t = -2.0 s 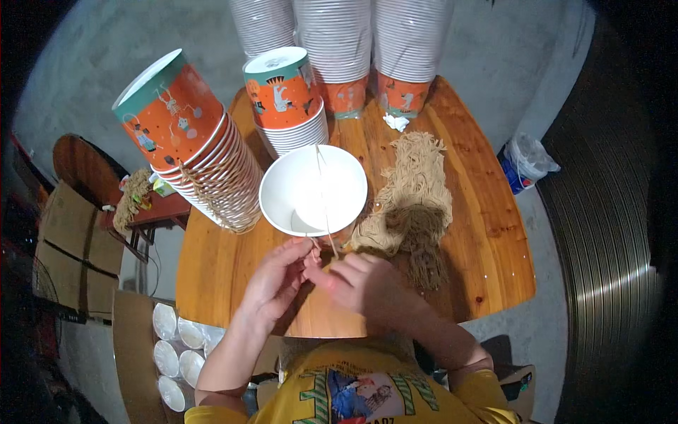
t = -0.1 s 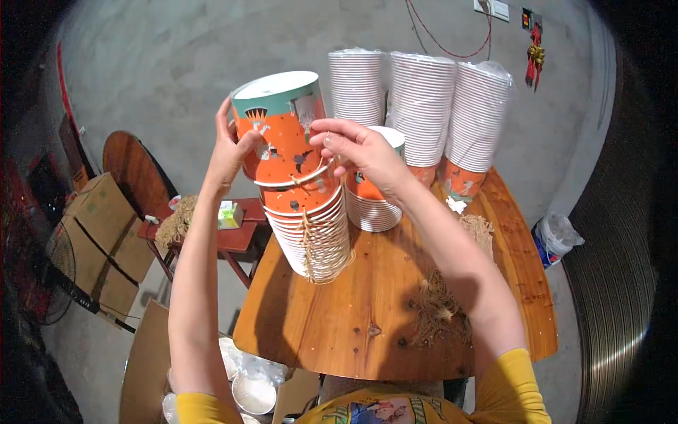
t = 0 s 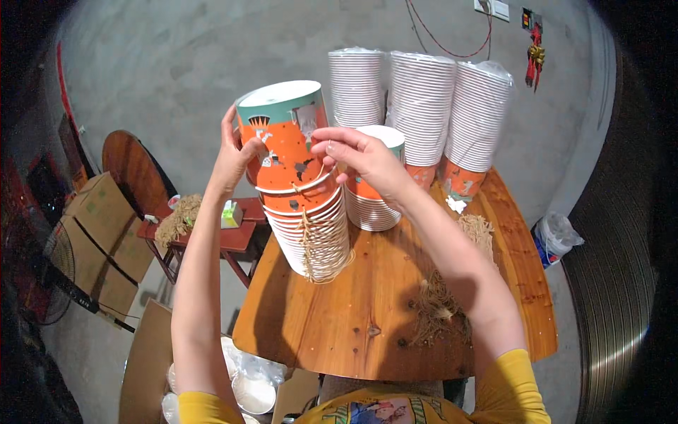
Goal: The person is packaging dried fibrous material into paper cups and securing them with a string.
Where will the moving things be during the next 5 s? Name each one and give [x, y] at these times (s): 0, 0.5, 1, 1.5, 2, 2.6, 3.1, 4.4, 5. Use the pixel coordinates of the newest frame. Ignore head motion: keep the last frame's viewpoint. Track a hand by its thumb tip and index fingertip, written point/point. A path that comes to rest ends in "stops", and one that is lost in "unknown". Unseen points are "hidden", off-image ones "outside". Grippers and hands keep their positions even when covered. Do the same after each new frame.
orange and teal paper cup with twine handle: [283, 137] [289, 152] stops
orange and teal paper cup: [375, 164] [375, 164] [372, 162] [375, 163] [377, 163] [433, 133] [395, 255] [402, 264] [402, 264]
piece of tan twine: hidden hidden hidden hidden hidden hidden hidden [474, 286] [446, 303]
left hand: [261, 135]/[237, 106] [264, 154]/[241, 126] [258, 162]/[231, 132] [382, 274]/[378, 248] [392, 233]/[378, 208] [428, 208]/[417, 179] [390, 292]/[400, 278] [462, 301]/[464, 294] [437, 336]/[443, 331]
right hand: [330, 144]/[316, 135] [364, 168]/[353, 162] [385, 165]/[386, 141] [389, 153]/[390, 146] [391, 147]/[392, 145] [495, 148]/[492, 145] [479, 260]/[478, 256] [485, 276]/[486, 274] [468, 276]/[465, 280]

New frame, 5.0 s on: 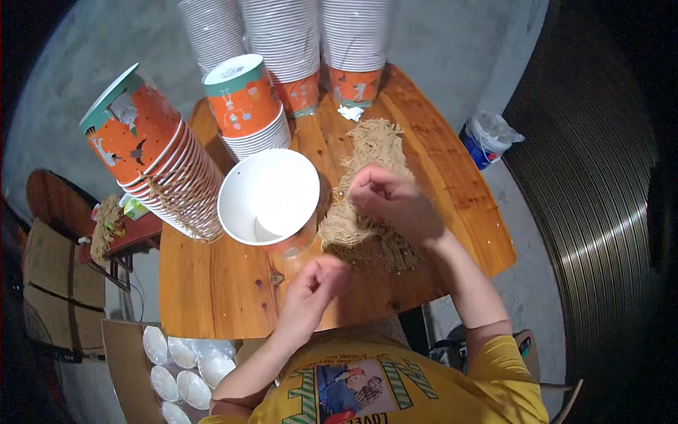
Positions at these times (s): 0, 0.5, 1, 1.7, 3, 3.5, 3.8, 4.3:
piece of tan twine: [338, 234] [339, 227] [315, 269] [323, 262] [312, 235] [308, 226] [310, 225] [310, 220]
left hand: [342, 276]/[351, 268] [335, 235]/[338, 237] [304, 277]/[309, 287] [308, 262]/[309, 258] [299, 243]/[298, 231] [292, 240]/[292, 221] [293, 219]/[294, 209] [300, 215]/[293, 215]
right hand: [354, 195]/[356, 200] [348, 218]/[352, 211] [389, 204]/[386, 194] [327, 258]/[320, 237] [317, 241]/[319, 242] [313, 233]/[318, 229] stops

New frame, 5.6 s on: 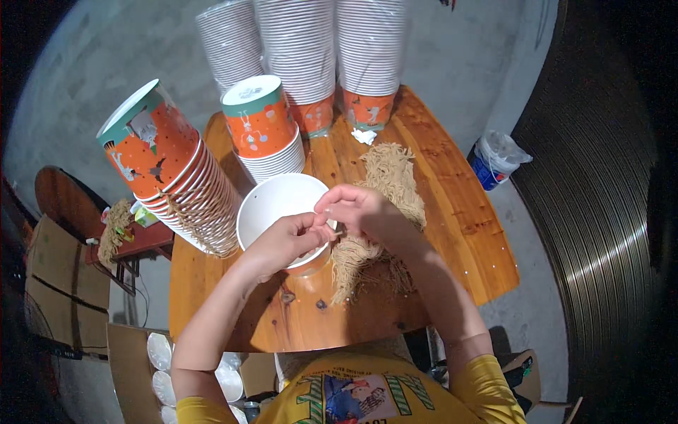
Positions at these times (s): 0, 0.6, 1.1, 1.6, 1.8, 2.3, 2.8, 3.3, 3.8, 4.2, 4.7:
piece of tan twine: [326, 223] [332, 228] [315, 245] [326, 241] [335, 242] [338, 239] [340, 240] [342, 249] [339, 244] [331, 243] [331, 243]
left hand: [327, 234]/[331, 233] [326, 235]/[329, 240] [324, 233]/[327, 232] [319, 244]/[321, 226] [320, 241]/[321, 223] [320, 244]/[328, 222] [323, 248]/[336, 214] [326, 252]/[344, 219] [314, 248]/[325, 221] [318, 246]/[316, 242] [317, 244]/[314, 243]
right hand: [326, 210]/[319, 212] [338, 233]/[343, 230] [322, 250]/[327, 245] [340, 237]/[340, 222] [324, 247]/[331, 238] [332, 243]/[340, 239] [334, 244]/[340, 240] [332, 249]/[338, 244] [331, 246]/[334, 244] stops

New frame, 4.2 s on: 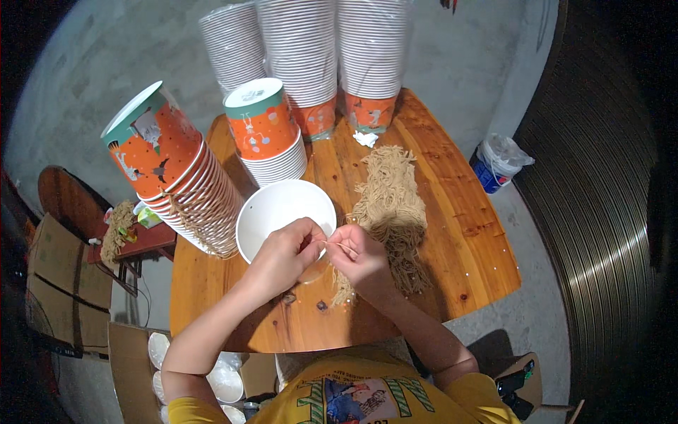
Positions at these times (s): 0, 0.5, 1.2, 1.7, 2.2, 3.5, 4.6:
left hand: [319, 246]/[317, 243] [318, 244]/[314, 244] [322, 242]/[320, 223] [323, 238]/[319, 218] [324, 239]/[320, 209] [324, 247]/[326, 223] [321, 242]/[319, 240]
right hand: [329, 247]/[333, 245] [329, 247]/[334, 242] [333, 242]/[336, 238] [341, 246]/[336, 240] [336, 245]/[331, 234] [335, 240]/[338, 242] [339, 257]/[337, 259]

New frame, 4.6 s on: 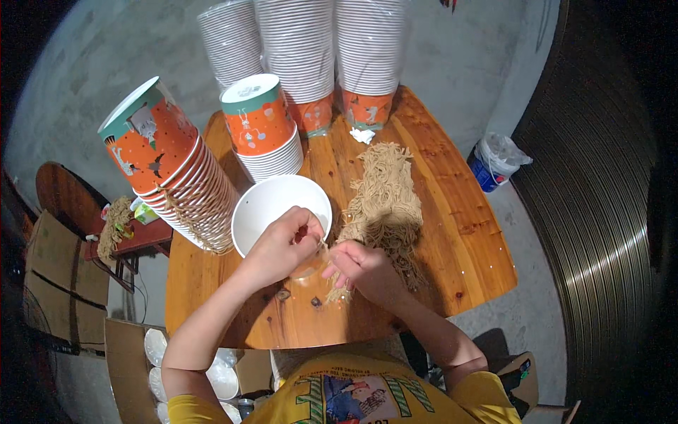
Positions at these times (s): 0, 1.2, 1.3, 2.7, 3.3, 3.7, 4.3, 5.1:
orange and teal paper cup: [283, 222] [283, 222] [283, 222] [284, 206] [278, 203] [273, 194] [268, 240] [268, 240]
piece of tan twine: [325, 247] [322, 272] [322, 274] [298, 285] [304, 291] [288, 306] [309, 223] [321, 227]
left hand: [313, 239]/[312, 236] [299, 289]/[301, 282] [306, 290]/[310, 282] [283, 248]/[297, 247] [305, 271]/[308, 257] [301, 228]/[291, 213] [223, 229]/[219, 234] [324, 295]/[317, 291]
right hand: [332, 253]/[330, 256] [327, 303]/[320, 299] [328, 306]/[321, 302] [308, 323]/[306, 317] [327, 348]/[315, 340] [331, 387]/[316, 384] [358, 221]/[353, 225] [348, 246]/[338, 258]

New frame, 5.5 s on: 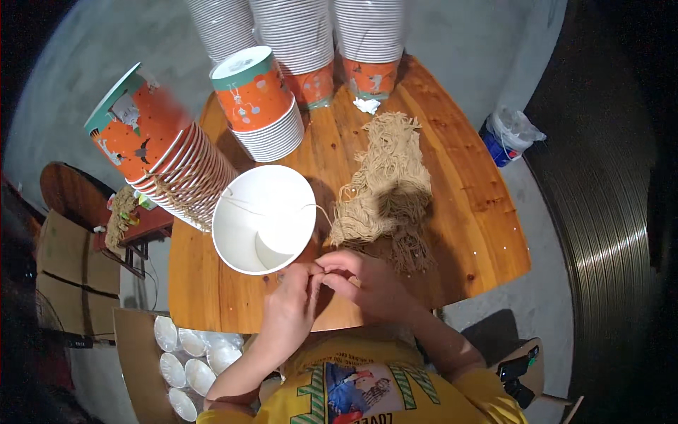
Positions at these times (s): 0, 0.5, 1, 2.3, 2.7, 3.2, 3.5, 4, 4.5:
piece of tan twine: [320, 209] [319, 210] [318, 210] [321, 207] [316, 208] [300, 212] [300, 219] [311, 218] [326, 220]
left hand: [319, 279]/[315, 272] [306, 291]/[304, 273] [308, 290]/[303, 277] [279, 255]/[281, 236] [295, 249]/[295, 246] [282, 221]/[280, 215] [290, 221]/[294, 208] [307, 229]/[310, 226] [320, 235]/[325, 238]
right hand: [327, 280]/[319, 263] [322, 280]/[323, 276] [322, 284]/[323, 280] [310, 252]/[319, 250] [308, 253]/[316, 249] [319, 237]/[323, 225] [306, 228]/[309, 228] [320, 210]/[318, 210] [324, 199]/[321, 194]

